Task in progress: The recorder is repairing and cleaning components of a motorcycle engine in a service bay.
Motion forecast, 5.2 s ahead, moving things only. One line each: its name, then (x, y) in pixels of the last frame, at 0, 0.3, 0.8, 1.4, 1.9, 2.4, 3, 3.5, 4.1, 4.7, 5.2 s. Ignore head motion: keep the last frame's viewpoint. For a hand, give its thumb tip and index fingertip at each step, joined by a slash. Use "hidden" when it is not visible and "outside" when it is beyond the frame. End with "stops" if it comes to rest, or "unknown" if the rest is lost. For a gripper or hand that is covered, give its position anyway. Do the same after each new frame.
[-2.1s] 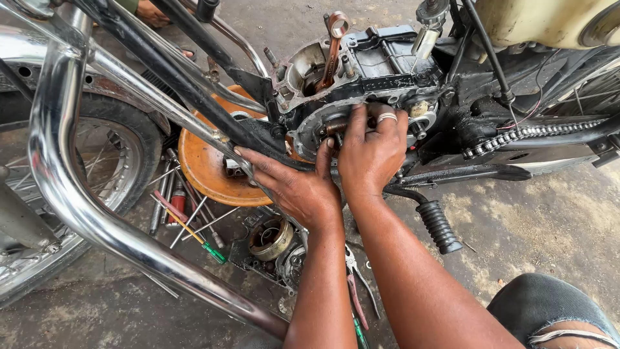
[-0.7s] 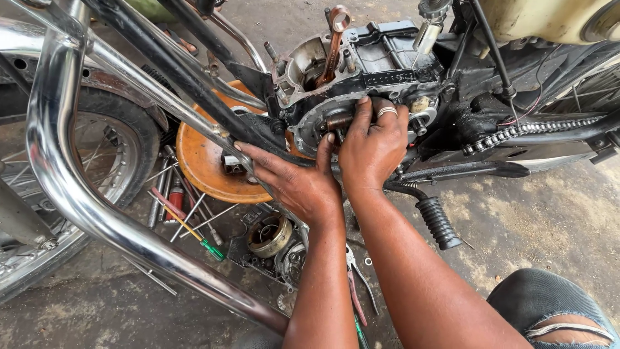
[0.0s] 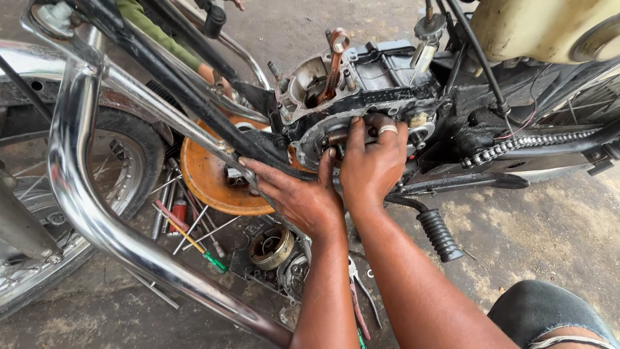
right hand: (359, 119)/(368, 122) (377, 142)/(380, 133) (350, 205)/(350, 203) (334, 174)/(333, 174) (333, 167)/(329, 162) (336, 164)/(335, 161) (332, 167)/(328, 170) stops

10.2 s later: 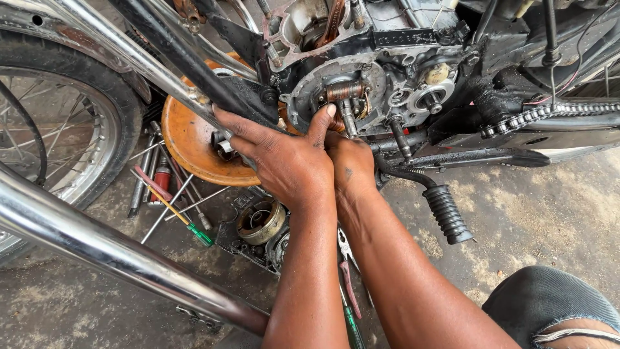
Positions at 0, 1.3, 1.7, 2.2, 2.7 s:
right hand: (324, 129)/(315, 129) (326, 130)/(321, 135) (328, 138)/(315, 132) (328, 138)/(314, 135) (327, 133)/(319, 141)

